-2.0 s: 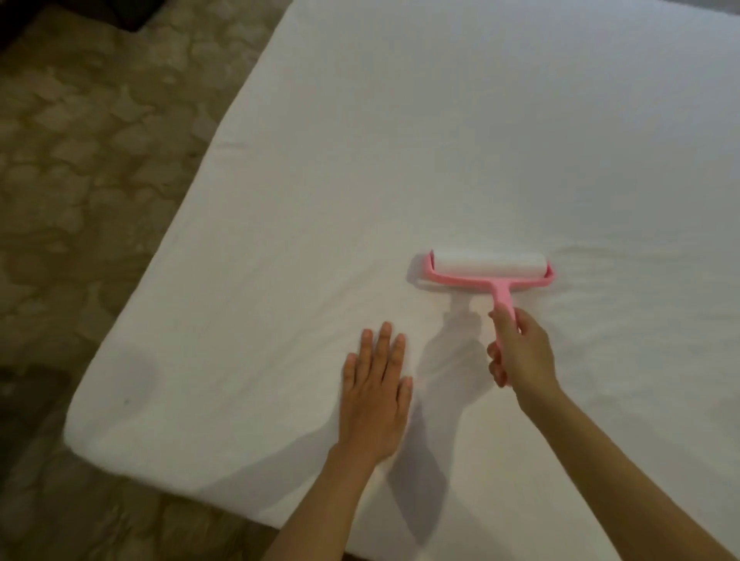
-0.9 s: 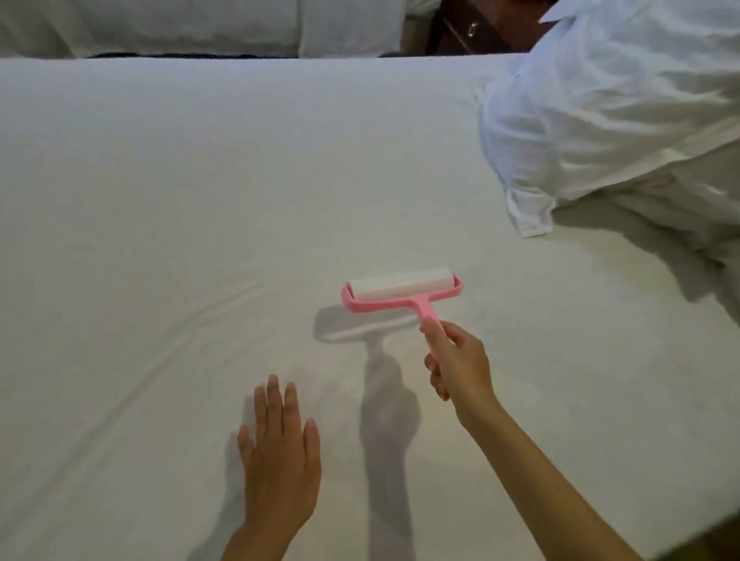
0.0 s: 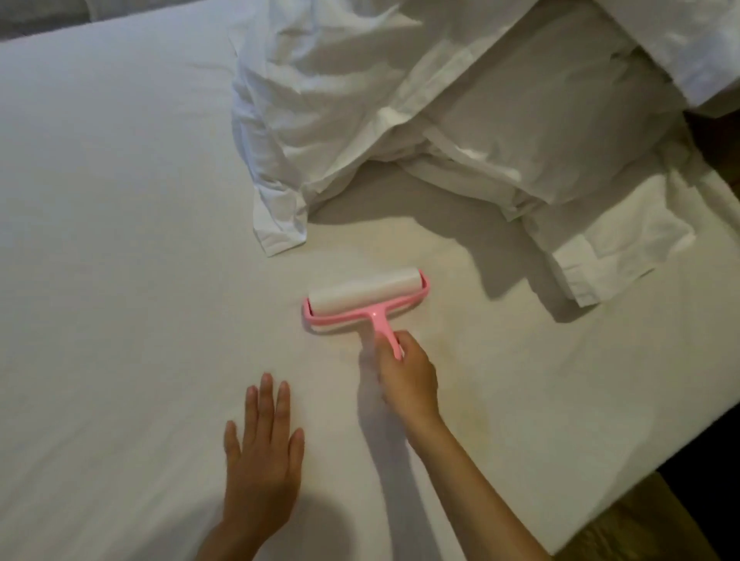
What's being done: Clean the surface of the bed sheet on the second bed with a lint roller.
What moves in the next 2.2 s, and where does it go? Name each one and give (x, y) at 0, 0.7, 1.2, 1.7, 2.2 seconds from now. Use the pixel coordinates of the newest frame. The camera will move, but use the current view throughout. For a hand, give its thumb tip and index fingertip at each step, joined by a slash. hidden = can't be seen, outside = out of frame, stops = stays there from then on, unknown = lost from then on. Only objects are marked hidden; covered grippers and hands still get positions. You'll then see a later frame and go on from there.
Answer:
pink lint roller: (370, 305) outside outside hidden hidden
left hand: (295, 422)/(287, 385) outside/(244, 508) unknown
right hand: (378, 332)/(375, 355) outside outside unknown

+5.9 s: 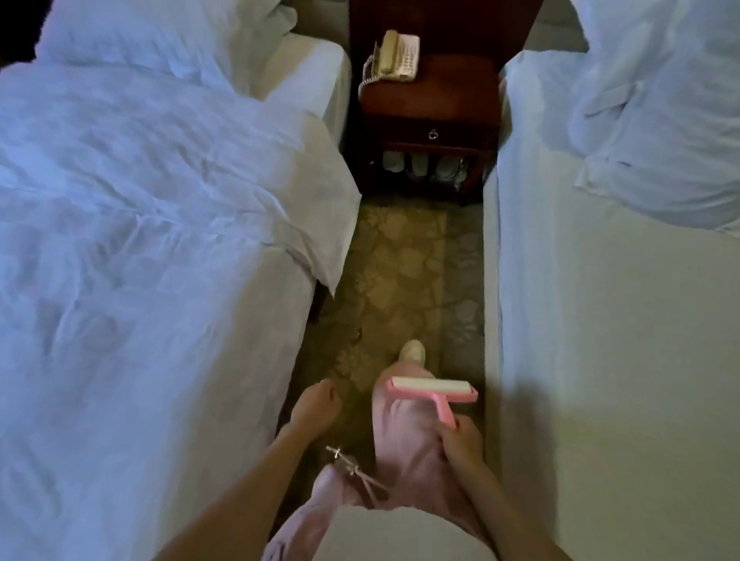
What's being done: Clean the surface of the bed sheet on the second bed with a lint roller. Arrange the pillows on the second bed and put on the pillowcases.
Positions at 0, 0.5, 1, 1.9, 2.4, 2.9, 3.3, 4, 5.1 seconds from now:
pink lint roller: (435, 394) (519, 164) (510, 93) (466, 74) stops
white pillow: (676, 145) (676, 145) (676, 145) (676, 145) (676, 145) (676, 145) (733, 92) (738, 85) (675, 110)
left hand: (331, 393)/(334, 400) (416, 175)/(418, 182) (436, 91)/(435, 102) (429, 80)/(431, 85) (449, 45)/(454, 47) outside/(562, 2) outside outside outside
right hand: (430, 419)/(434, 417) (509, 178)/(510, 186) (504, 102)/(505, 105) (459, 88)/(468, 90) (496, 52)/(500, 59) outside outside outside outside

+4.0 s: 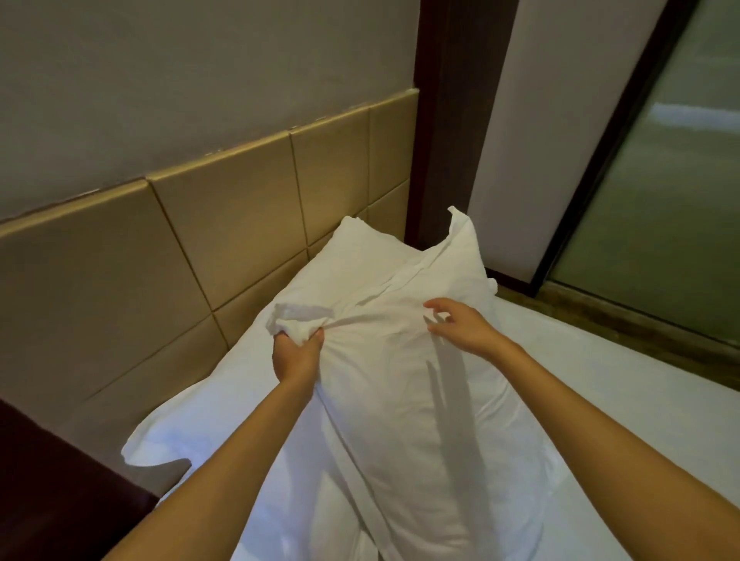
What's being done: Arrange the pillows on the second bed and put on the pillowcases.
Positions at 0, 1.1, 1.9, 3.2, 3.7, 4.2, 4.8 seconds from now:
white pillow: (428, 405) (390, 425) (383, 446) outside outside hidden hidden
white pillow: (272, 359) (272, 359) (272, 359) (272, 359) (272, 359) (272, 359) (353, 343)
left hand: (323, 324)/(292, 325) (271, 345)/(272, 364) (323, 484)/(311, 482) outside outside outside (335, 459)/(297, 430)
right hand: (426, 320)/(424, 302) (412, 349)/(455, 306) (445, 392)/(483, 354) outside outside outside (405, 415)/(414, 397)

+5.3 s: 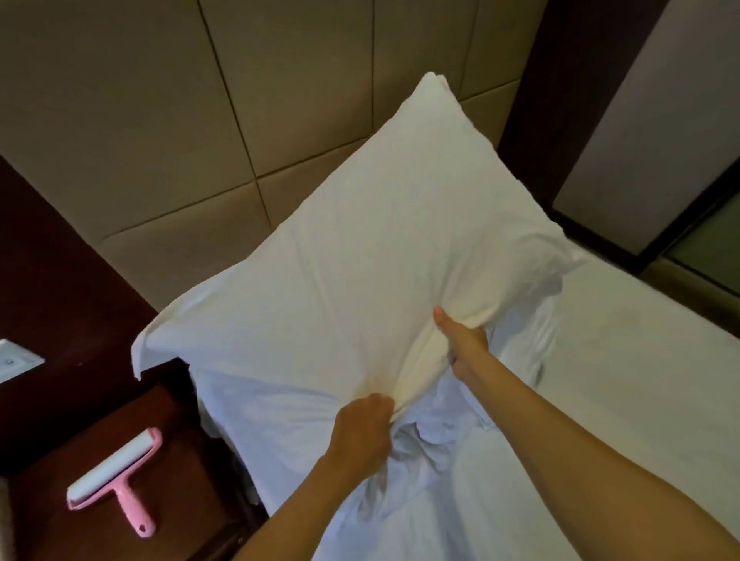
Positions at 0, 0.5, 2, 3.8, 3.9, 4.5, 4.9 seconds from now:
white pillow: (370, 272) outside hidden hidden hidden hidden hidden
white duvet: (445, 416) (445, 416) (445, 416) (421, 322) (436, 328) outside hidden
left hand: (385, 455)/(386, 429) (460, 513)/(412, 502) outside (374, 338)/(357, 339) (380, 354)/(367, 349) outside unknown
right hand: (429, 298)/(446, 316) (714, 537)/(712, 473) unknown

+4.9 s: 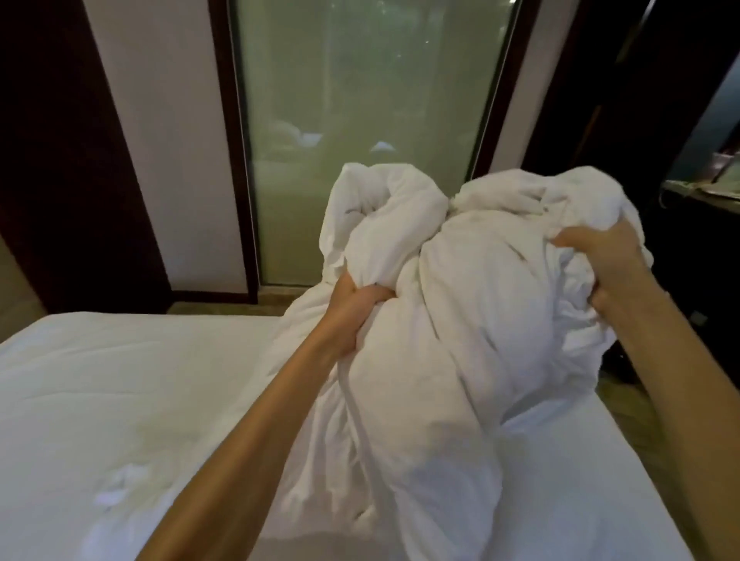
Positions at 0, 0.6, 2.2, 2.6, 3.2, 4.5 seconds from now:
white pillow: (572, 497) (572, 497) (434, 409) (351, 452) (232, 514) outside
white duvet: (445, 335) (275, 499) (281, 467) stops
left hand: (398, 294)/(372, 257) (249, 498)/(233, 497) unknown
right hand: (545, 230)/(553, 204) (375, 452)/(392, 430) (451, 266)/(454, 286) unknown

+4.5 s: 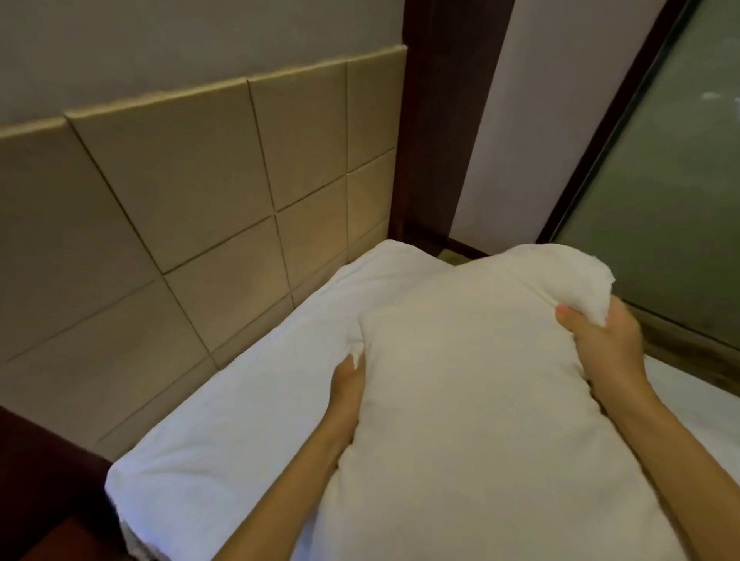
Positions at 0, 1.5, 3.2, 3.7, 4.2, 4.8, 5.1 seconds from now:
white pillow: outside outside outside outside outside (474, 538) (469, 530)
white pillow: (486, 422) (305, 351) stops
left hand: (370, 347)/(382, 362) outside outside outside (448, 547)/(416, 558) outside (388, 543)/(382, 555)
right hand: (560, 301)/(583, 282) outside outside outside outside (559, 510)/(574, 507) (539, 484)/(544, 494)

